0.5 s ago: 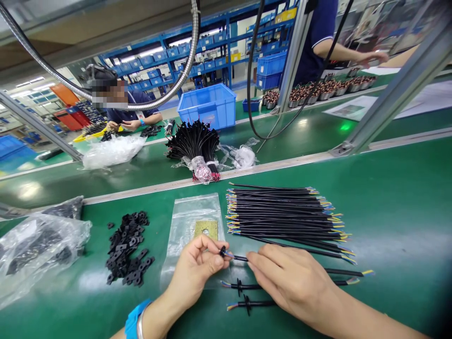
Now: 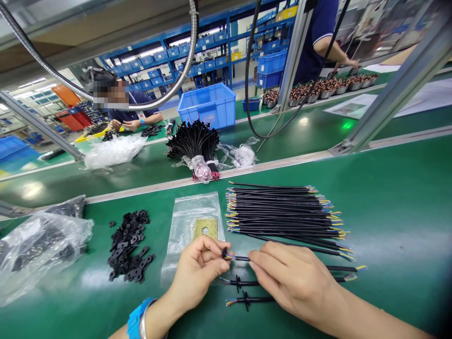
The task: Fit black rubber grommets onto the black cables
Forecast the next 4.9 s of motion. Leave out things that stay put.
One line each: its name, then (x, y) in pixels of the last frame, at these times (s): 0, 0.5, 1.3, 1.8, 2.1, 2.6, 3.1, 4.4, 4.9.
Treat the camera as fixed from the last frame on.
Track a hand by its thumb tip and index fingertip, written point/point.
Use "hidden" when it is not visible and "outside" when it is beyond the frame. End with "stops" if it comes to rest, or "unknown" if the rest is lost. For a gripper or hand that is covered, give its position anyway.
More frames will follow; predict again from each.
black cable with colored wire ends: (297, 266) (296, 269) (290, 271) (285, 280) (282, 282) (281, 278) (282, 276) (281, 280) (281, 280)
black rubber grommet: (225, 253) (222, 249) (232, 263) (238, 277) (241, 279) (242, 272) (238, 276) stops
black cable with colored wire ends: hidden hidden hidden hidden hidden hidden hidden (294, 240) (292, 251)
black rubber grommet: hidden hidden hidden hidden hidden hidden hidden (201, 231) (213, 235)
left hand: (227, 263)/(217, 255) (224, 258)/(215, 248) (238, 278)/(225, 258) (245, 291)/(243, 274) (250, 293)/(249, 276) (247, 284)/(248, 265) (154, 231)/(157, 225) (198, 234)/(203, 231) (214, 240)/(216, 244)
right hand: (258, 262)/(251, 264) (258, 265)/(253, 269) (256, 269)/(251, 273) (257, 282)/(253, 294) (253, 279)/(252, 297) (254, 271)/(254, 287) (247, 272)/(247, 279) (263, 235)/(256, 236) (257, 249)/(250, 250)

